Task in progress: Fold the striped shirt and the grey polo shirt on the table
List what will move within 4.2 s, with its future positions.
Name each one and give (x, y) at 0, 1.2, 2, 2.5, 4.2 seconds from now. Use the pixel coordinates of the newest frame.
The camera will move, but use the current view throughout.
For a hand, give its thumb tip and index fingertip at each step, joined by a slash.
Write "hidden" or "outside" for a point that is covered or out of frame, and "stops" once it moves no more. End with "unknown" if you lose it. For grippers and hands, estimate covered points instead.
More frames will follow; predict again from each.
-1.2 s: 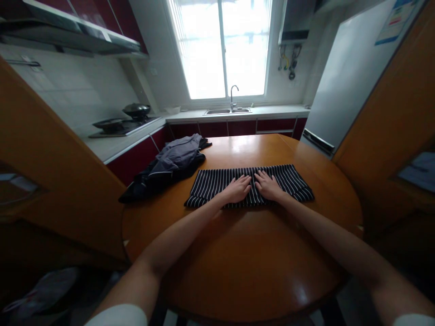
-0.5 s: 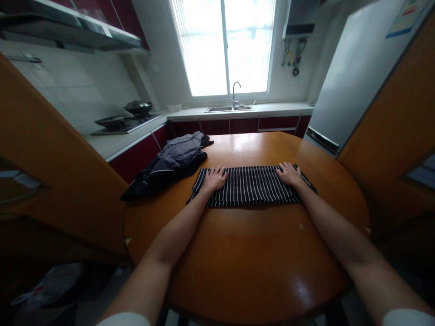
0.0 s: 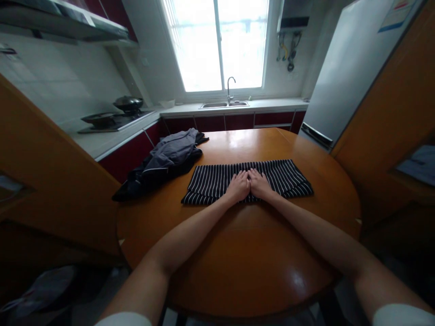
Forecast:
right hand: (250, 179)/(247, 171) (254, 174)/(253, 167) (275, 166)/(279, 163) (257, 173)/(256, 165) (292, 167)/(297, 170)

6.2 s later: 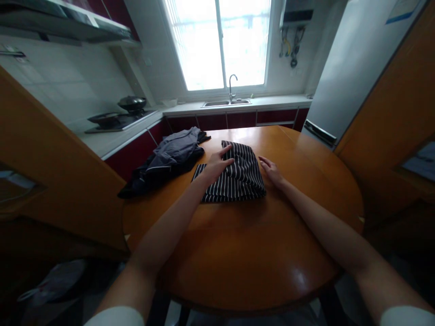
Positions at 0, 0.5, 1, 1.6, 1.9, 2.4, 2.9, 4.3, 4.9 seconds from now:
black and white striped shirt: (232, 175) (223, 179) (218, 178) stops
left hand: (234, 160)/(232, 145) (211, 182)/(209, 169) (202, 178)/(200, 163) (200, 180)/(199, 167) (198, 175)/(199, 167) (211, 182)/(213, 174) (212, 183)/(213, 175) unknown
right hand: (260, 161)/(257, 156) (248, 167)/(244, 161) (236, 158)/(235, 158) (235, 162)/(236, 158) (235, 162)/(236, 158) (231, 163)/(227, 158) (233, 164)/(235, 158) (237, 157)/(236, 160) (232, 153)/(230, 154)

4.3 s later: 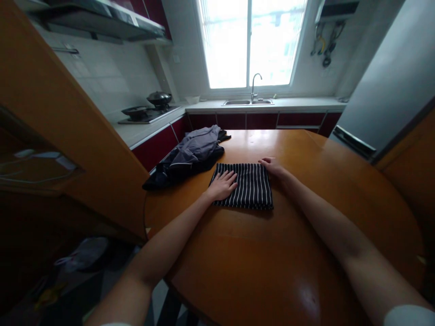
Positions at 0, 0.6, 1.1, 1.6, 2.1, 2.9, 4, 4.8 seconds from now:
black and white striped shirt: (244, 185) (244, 185) (244, 185) (244, 185) (244, 185) (244, 184) (337, 171) (342, 164)
right hand: (260, 160)/(257, 163) (255, 156)/(252, 156) (262, 157)/(260, 157) (251, 171)/(255, 166) (257, 187)/(250, 178) (264, 207)/(251, 197) (295, 182)/(301, 172) (316, 174)/(312, 166)

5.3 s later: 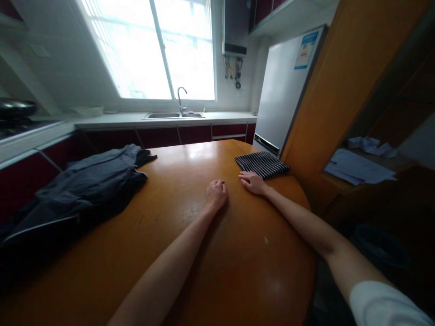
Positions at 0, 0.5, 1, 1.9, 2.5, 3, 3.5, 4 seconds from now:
left hand: (224, 185)/(225, 183) (227, 186)/(228, 186) (228, 187)/(230, 186) (222, 186)/(225, 183) (222, 186)/(225, 184) (219, 185)/(223, 181) (174, 194)/(178, 189) (164, 202)/(170, 200)
right hand: (242, 180)/(239, 175) (251, 159)/(257, 157) (234, 160)/(241, 157) (238, 170)/(238, 164) (251, 173)/(252, 166) (230, 183)/(231, 176) (228, 183)/(229, 177) (225, 183)/(225, 178)

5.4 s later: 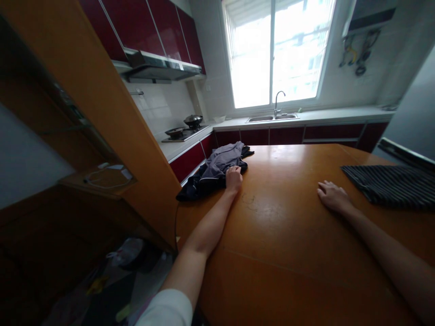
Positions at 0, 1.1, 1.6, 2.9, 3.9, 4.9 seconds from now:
grey polo shirt: (223, 160) (235, 168) (248, 175) (303, 171) (286, 173) (294, 190)
left hand: (239, 174)/(243, 169) (261, 183)/(268, 180) (285, 200)/(296, 201) (355, 197)/(371, 195) (252, 179)/(257, 175) (256, 186)/(259, 186)
right hand: (318, 188)/(319, 184) (318, 189)/(318, 184) (318, 188)/(318, 183) (363, 178)/(359, 170) (296, 189)/(292, 189) (381, 191)/(371, 186)

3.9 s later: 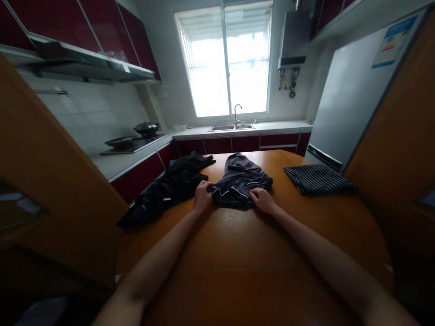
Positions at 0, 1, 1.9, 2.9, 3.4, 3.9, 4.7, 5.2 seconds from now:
grey polo shirt: (241, 180) (249, 194) (251, 187) (251, 188) (239, 196) (240, 198) (239, 245) (246, 238)
left hand: (212, 190)/(216, 185) (215, 197)/(218, 196) (233, 203)/(235, 198) (225, 183)/(230, 182) (176, 198)/(180, 197) (222, 235)/(227, 223) (209, 194)/(212, 193) (212, 185)/(214, 179)
right hand: (250, 193)/(248, 194) (305, 186)/(299, 183) (271, 190)/(272, 191) unknown

